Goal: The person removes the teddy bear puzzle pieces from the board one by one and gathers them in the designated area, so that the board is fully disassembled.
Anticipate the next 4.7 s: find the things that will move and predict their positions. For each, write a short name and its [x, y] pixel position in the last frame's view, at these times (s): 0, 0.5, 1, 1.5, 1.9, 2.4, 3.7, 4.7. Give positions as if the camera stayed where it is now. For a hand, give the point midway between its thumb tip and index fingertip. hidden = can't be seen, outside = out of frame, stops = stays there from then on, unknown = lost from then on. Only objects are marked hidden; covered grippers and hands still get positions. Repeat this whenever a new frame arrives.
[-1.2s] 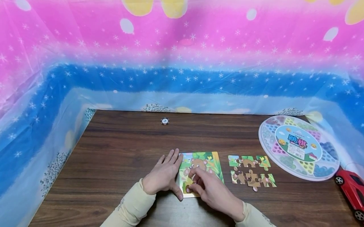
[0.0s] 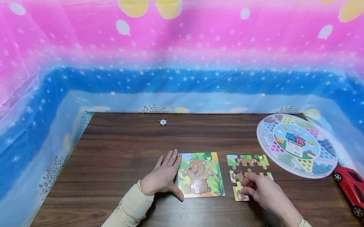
pink and brown puzzle piece: [201, 187] [201, 187] [201, 187] [201, 187] [199, 187] [199, 187] [198, 186] [257, 190]
right hand: [234, 185] [235, 186] [218, 178] [196, 178] [193, 180] [193, 182] [193, 182] [250, 183]

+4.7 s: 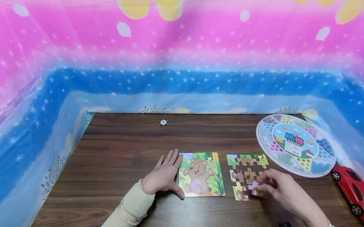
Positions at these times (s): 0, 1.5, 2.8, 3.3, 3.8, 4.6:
pink and brown puzzle piece: [257, 189] [258, 198] hidden hidden hidden [259, 198]
green leafy corner puzzle piece: [216, 185] [216, 185] [214, 184] [215, 184] [214, 183] [270, 183]
right hand: [250, 182] [250, 189] [206, 179] [207, 178] [206, 179] [260, 174]

